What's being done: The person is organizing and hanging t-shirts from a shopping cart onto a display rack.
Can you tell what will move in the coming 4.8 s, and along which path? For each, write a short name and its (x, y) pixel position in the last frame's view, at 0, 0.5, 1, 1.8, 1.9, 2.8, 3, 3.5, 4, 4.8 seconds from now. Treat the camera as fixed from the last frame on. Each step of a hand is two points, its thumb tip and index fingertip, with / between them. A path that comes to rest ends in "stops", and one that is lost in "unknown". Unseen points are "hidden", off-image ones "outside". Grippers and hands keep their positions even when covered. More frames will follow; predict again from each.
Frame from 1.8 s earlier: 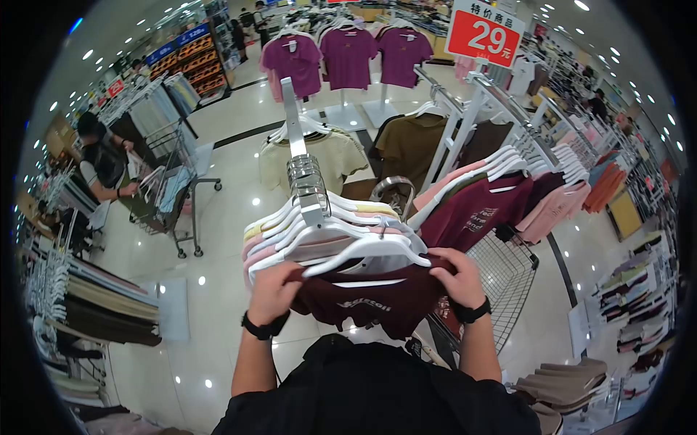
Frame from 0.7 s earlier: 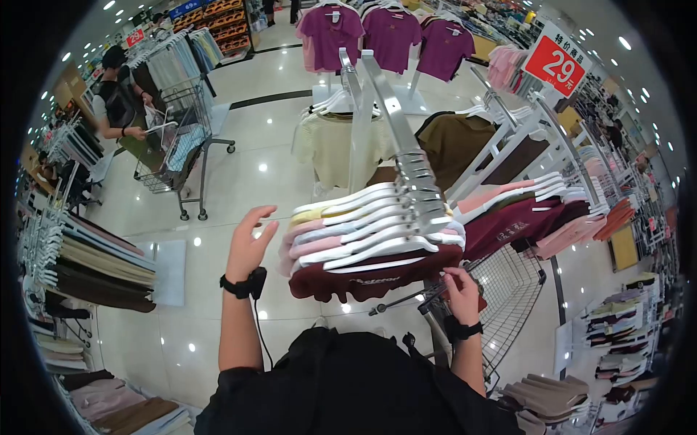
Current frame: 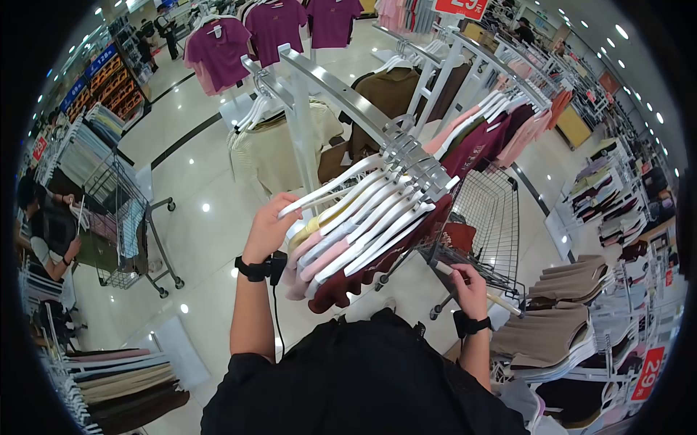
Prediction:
white plastic hanger: (338, 181) (294, 218) (288, 377) (501, 214) (499, 220) (458, 230) (458, 230) (459, 229) (439, 284) (451, 297)
rust-red printed t-shirt: (458, 237) (458, 237) (458, 237) (458, 237) (458, 237) (447, 245) (448, 244) (484, 217) (494, 273) (495, 277)
left hand: (298, 211)/(300, 213) (285, 226)/(282, 229) (342, 308)/(340, 301) (472, 259)/(467, 271) (471, 255)/(466, 270) (449, 271)/(450, 282) (447, 273)/(448, 284) (442, 278)/(436, 293) (402, 316)/(390, 322) (407, 334)/(398, 340)
right hand: (455, 271)/(453, 267) (439, 264)/(437, 259) (460, 246)/(458, 242) (516, 220)/(513, 219) (510, 223)/(506, 222) (460, 256)/(459, 260) (462, 252)/(462, 258) (488, 226)/(488, 225) (496, 302)/(502, 307) (513, 299)/(514, 292)

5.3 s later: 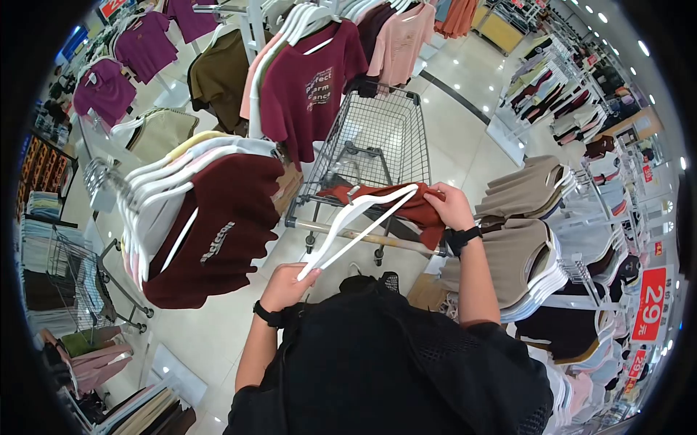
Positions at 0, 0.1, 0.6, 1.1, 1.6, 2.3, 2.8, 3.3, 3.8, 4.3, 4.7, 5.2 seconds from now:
white plastic hanger: (354, 212) (374, 208) (402, 182) (391, 195) (292, 260) (205, 387) (200, 402) (200, 397) (241, 351) (251, 338) (217, 276) (156, 219)
rust-red printed t-shirt: (397, 206) (408, 201) (446, 183) (450, 181) (344, 268) (265, 375) (261, 394) (262, 376) (253, 360) (262, 357) (236, 312) (216, 234)
left hand: (318, 272)/(311, 282) (335, 264)/(327, 273) (351, 233)/(346, 243) (341, 249)/(335, 255) (255, 295)/(254, 300) (242, 341)/(238, 328) (242, 367)/(237, 353) (225, 351)/(222, 342) (178, 344)/(175, 340) (209, 357)/(206, 344) (192, 318)/(187, 312) (155, 292)/(151, 286)
right hand: (429, 194)/(429, 192) (439, 189)/(437, 185) (470, 168)/(464, 166) (479, 158)/(477, 155) (362, 262)/(358, 251) (244, 432)/(230, 422) (238, 428)/(235, 416) (237, 413)/(233, 405) (298, 368)/(295, 357) (288, 334)/(289, 324) (241, 272)/(238, 259) (306, 179)/(304, 176)

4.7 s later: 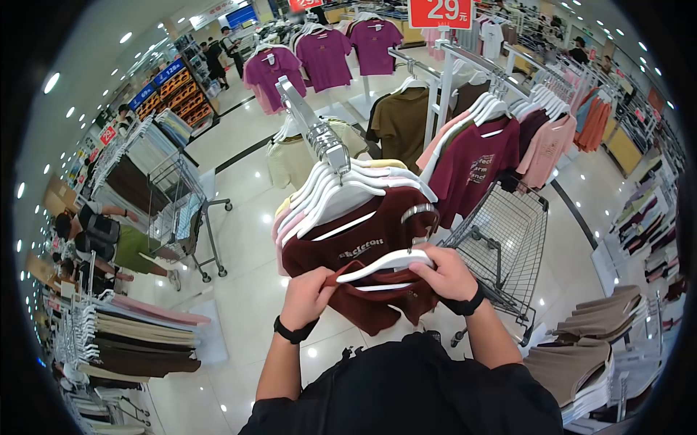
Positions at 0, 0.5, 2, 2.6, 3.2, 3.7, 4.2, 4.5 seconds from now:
white plastic hanger: (390, 262) (344, 199) stops
rust-red printed t-shirt: (376, 299) (378, 239) (367, 249) stops
metal shopping cart: (498, 250) (498, 250) (503, 241) (507, 234) (496, 219) (495, 229) (493, 220) (490, 219)
left hand: (332, 285)/(332, 278) (299, 251)/(299, 244) (458, 287)/(450, 282) (487, 266)/(483, 265) (455, 236)/(450, 230) (471, 252)/(461, 240) (479, 261)/(464, 251) (485, 264)/(468, 262)
right hand: (414, 266)/(412, 258) (464, 232)/(462, 230) (497, 305)/(500, 304) (505, 288)/(502, 281) (513, 287)/(509, 283) (535, 197)/(533, 193) (518, 119)/(518, 115) (518, 125)/(513, 117)

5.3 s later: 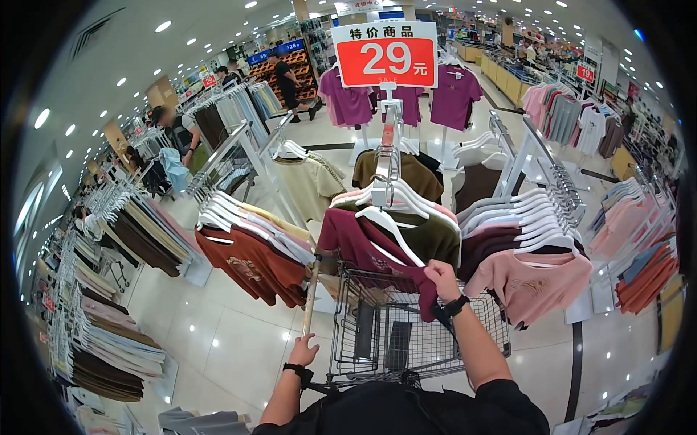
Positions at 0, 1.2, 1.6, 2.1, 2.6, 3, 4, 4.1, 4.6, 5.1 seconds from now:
metal shopping cart: (408, 321) (384, 346) (376, 353) (395, 341) (403, 328) (401, 322) (403, 324) (404, 324) (405, 329) (395, 341)
burgundy t-shirt with colorful text print: (379, 256) (391, 323) (398, 382) (407, 352) stops
olive green printed t-shirt: (430, 237) (430, 237) (430, 237) (430, 237) (430, 237) (388, 247) (387, 256) (387, 256) (391, 251) (411, 307)
left hand: (318, 347)/(313, 334) (290, 379)/(289, 370) (297, 384)/(297, 375) (309, 359)/(304, 346) (313, 348)/(301, 335) (313, 348)/(300, 336) (313, 349)/(301, 336) (312, 349)/(301, 336) (314, 348)/(304, 333) (316, 357)/(306, 342)
right hand: (422, 272)/(428, 279) (346, 396)/(348, 405) (373, 409)/(377, 417) (423, 353)/(423, 347) (449, 232)/(449, 222) (437, 226)/(436, 219) (438, 250)/(443, 258) (443, 253)/(446, 260) (446, 273)/(444, 276) (405, 351)/(406, 352)

